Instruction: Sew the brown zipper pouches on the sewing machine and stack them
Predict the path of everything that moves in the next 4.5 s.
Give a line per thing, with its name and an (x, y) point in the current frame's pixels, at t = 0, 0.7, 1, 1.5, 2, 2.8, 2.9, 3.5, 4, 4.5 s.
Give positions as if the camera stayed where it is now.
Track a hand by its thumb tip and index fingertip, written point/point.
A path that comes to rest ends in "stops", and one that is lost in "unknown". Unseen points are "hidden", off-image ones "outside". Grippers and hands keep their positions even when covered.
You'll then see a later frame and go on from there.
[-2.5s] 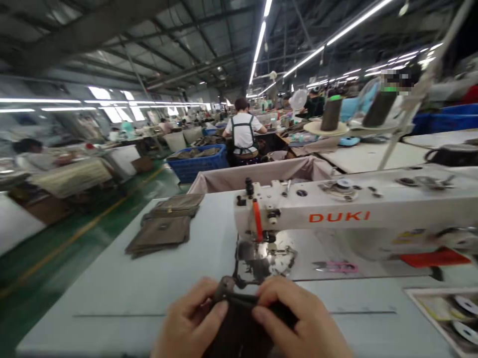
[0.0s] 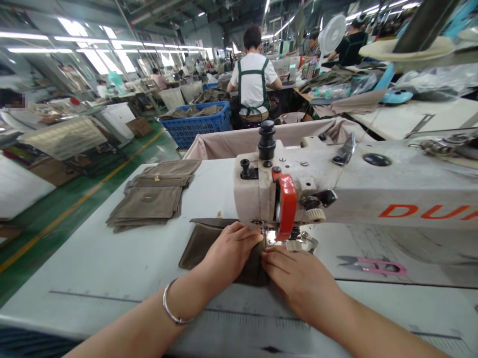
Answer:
brown zipper pouch: (224, 251) (226, 251) (226, 251) (225, 249) (227, 231) (225, 220) (225, 219) (223, 216) (243, 303) (239, 282)
left hand: (255, 246)/(267, 240) (257, 287)/(269, 269) (252, 269)/(267, 259) (261, 274)/(274, 264) (261, 257)/(270, 251) (262, 248)/(265, 248) (262, 244)/(265, 245) (257, 236)/(265, 236) (257, 254)/(271, 249) (224, 263)/(216, 252)
right hand: (276, 275)/(261, 269) (299, 248)/(296, 245) (284, 285)/(273, 283) (277, 293)/(265, 293) (276, 277)/(262, 268) (281, 266)/(266, 250) (281, 264)/(266, 248) (281, 265)/(267, 251) (281, 271)/(261, 249) (277, 266)/(267, 260)

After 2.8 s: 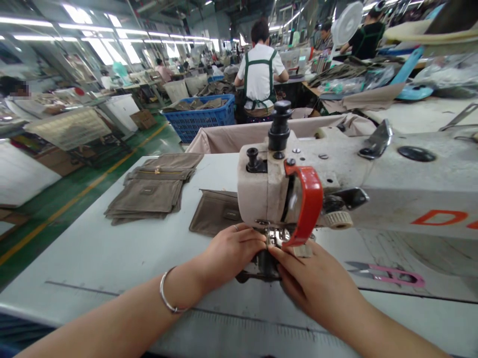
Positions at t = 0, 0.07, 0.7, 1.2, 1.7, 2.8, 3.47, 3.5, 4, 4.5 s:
brown zipper pouch: (226, 217) (226, 216) (224, 213) (243, 305) (239, 284) (242, 282) (241, 282) (242, 282) (241, 284) (240, 272)
left hand: (264, 248)/(267, 249) (264, 245)/(267, 246) (259, 235)/(267, 235) (259, 255)/(273, 250) (224, 262)/(215, 250) (253, 349)/(268, 347) (251, 353)/(267, 349) (253, 357)/(271, 350) outside (265, 349)/(282, 350)
right hand: (284, 268)/(269, 250) (284, 267)/(269, 249) (285, 267)/(270, 252) (284, 273)/(264, 249) (280, 268)/(270, 262) outside outside outside outside (293, 354)/(271, 340)

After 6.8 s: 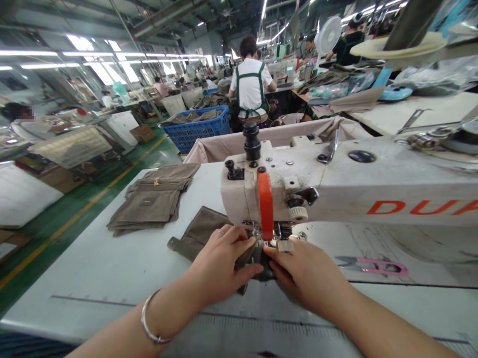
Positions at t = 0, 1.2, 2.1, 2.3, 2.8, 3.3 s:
brown zipper pouch: (217, 244) (224, 274) (221, 243) (221, 237) (225, 216) (221, 232)
left hand: (259, 274)/(257, 249) (253, 305)/(264, 285) (257, 274)/(267, 257) (259, 263)/(265, 249) (247, 247)/(256, 244) (260, 252)/(264, 251)
right hand: (275, 262)/(265, 254) (278, 285)/(262, 278) (281, 266)/(269, 261) (283, 263)/(272, 261) (284, 249)/(288, 258) (275, 256)/(267, 256)

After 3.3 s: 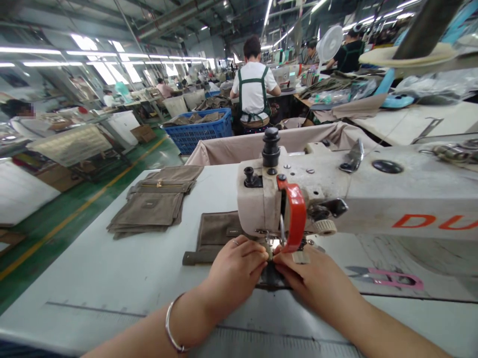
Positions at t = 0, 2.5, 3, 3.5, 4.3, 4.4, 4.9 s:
brown zipper pouch: (226, 237) outside hidden hidden hidden hidden hidden
brown zipper pouch: (155, 198) (155, 198) (153, 197) (183, 278) outside outside hidden
left hand: (268, 259)/(271, 259) outside (167, 220)/(168, 214) (188, 280)/(198, 263) (217, 343)/(225, 316) outside/(222, 320) outside/(217, 354)

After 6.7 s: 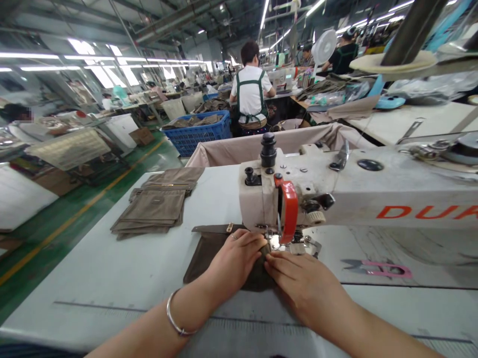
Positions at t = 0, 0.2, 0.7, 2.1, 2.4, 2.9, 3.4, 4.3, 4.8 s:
brown zipper pouch: (226, 258) (227, 257) (229, 254) (231, 242) (230, 242) (228, 223) (228, 217) (243, 310) (248, 297)
left hand: (260, 252)/(270, 244) (260, 252)/(270, 245) (258, 285)/(272, 270) (266, 273)/(275, 269) (266, 274)/(275, 271) (264, 249)/(270, 252) (260, 239)/(264, 239) (255, 259)/(271, 258) (264, 295)/(274, 261)
right hand: (280, 279)/(264, 266) (276, 282)/(262, 267) (306, 251)/(301, 247) (290, 283)/(278, 281) (291, 285)/(273, 277) (286, 271)/(270, 256) (285, 270)/(272, 256) (284, 276)/(267, 260) (288, 276)/(270, 260)

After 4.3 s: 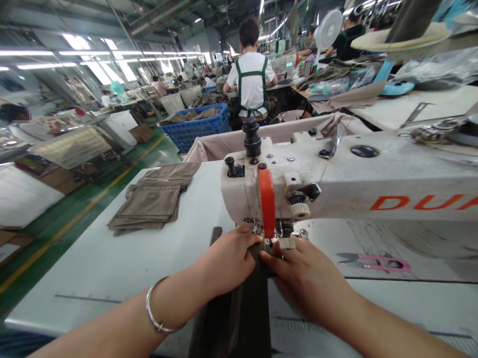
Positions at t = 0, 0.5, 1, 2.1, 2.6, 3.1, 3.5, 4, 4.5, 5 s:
brown zipper pouch: (235, 303) (240, 291) (238, 283) (237, 283) (235, 279) (236, 273) (237, 275) (236, 275) (237, 246) (233, 224)
left hand: (249, 253)/(264, 253) (256, 289)/(267, 255) (256, 345)/(267, 342) (236, 345)/(254, 307) (262, 351)/(270, 337) (255, 344)/(271, 332) (254, 342)/(273, 334) (258, 349)/(269, 344) (256, 295)/(269, 295) (257, 260)/(266, 259)
right hand: (278, 270)/(261, 254) (282, 270)/(264, 254) (287, 351)/(278, 355) outside outside outside/(271, 353) (296, 357)/(274, 353) outside/(270, 345) (281, 312)/(262, 301) (278, 278)/(264, 269)

